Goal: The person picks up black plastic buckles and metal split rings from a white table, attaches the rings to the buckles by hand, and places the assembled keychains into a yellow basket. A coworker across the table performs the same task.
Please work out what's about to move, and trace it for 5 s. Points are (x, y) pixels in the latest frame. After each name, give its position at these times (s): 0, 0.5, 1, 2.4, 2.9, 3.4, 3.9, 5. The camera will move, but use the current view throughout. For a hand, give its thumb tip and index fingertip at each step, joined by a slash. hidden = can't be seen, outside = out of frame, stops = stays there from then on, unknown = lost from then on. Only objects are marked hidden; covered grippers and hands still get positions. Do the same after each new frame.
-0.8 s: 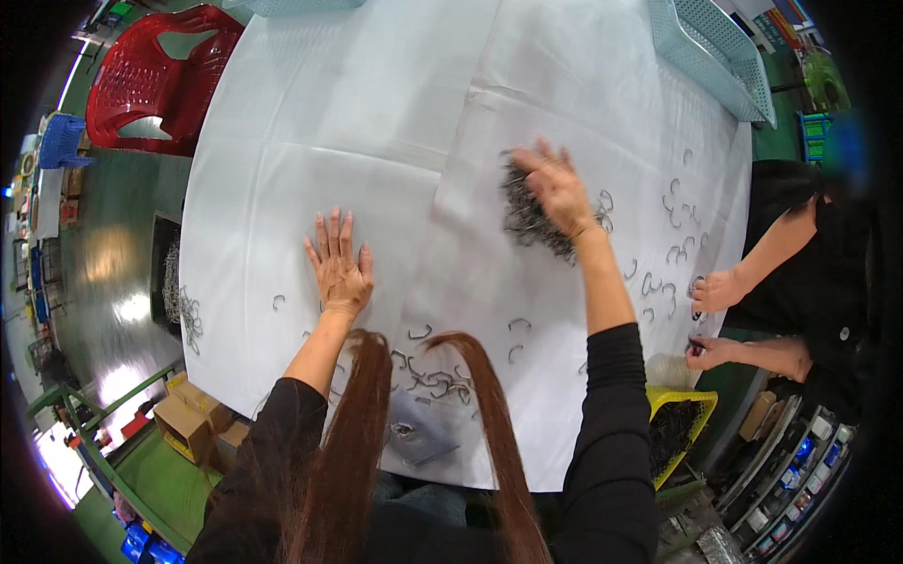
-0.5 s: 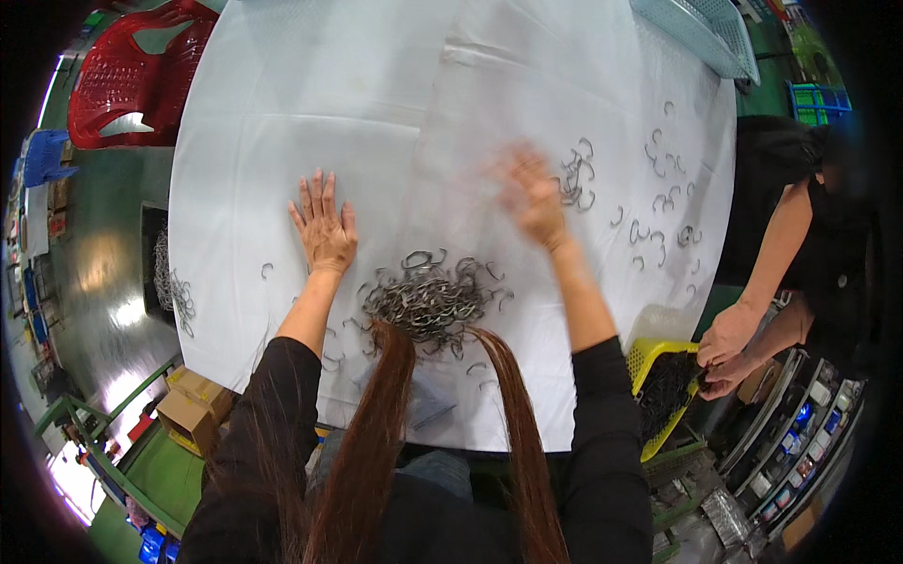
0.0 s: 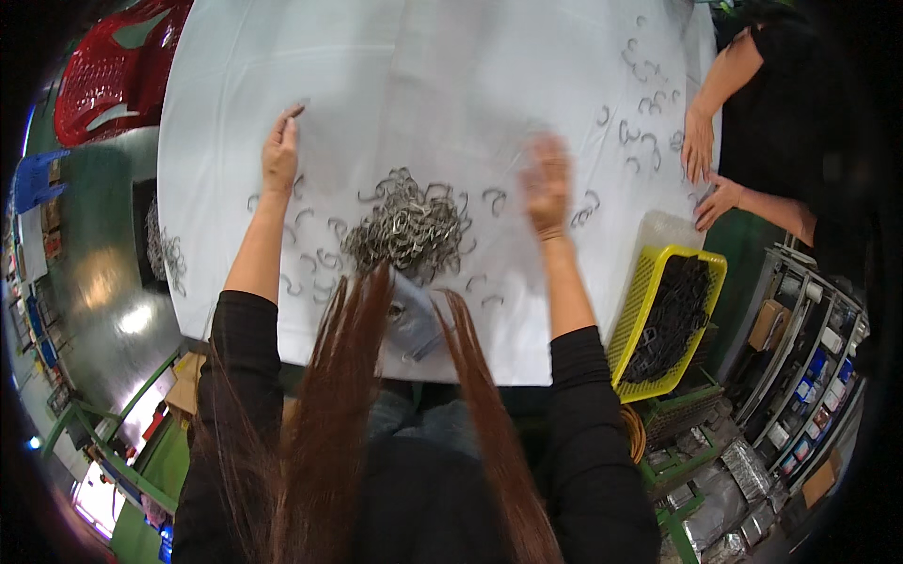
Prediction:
pile of metal split rings: (409, 230) (409, 230) (409, 230) (409, 230) (290, 223) (222, 232) (145, 238) (144, 237)
grey-blue plastic pouch: (411, 317) (399, 307) (552, 338) (562, 331) stops
left hand: (297, 122)/(299, 107) (375, 283)/(357, 273) (461, 304)/(467, 280) (414, 317)/(412, 293) (377, 248)/(375, 220) (262, 275)/(262, 255) (174, 259)/(170, 245) (172, 332)/(173, 324)
right hand: (517, 176)/(526, 149) (421, 280)/(435, 249) (554, 338)/(559, 314) (363, 192)/(354, 160) (395, 154)/(404, 122) (229, 216)/(229, 194) (154, 226)/(154, 212) (147, 255)/(142, 231)

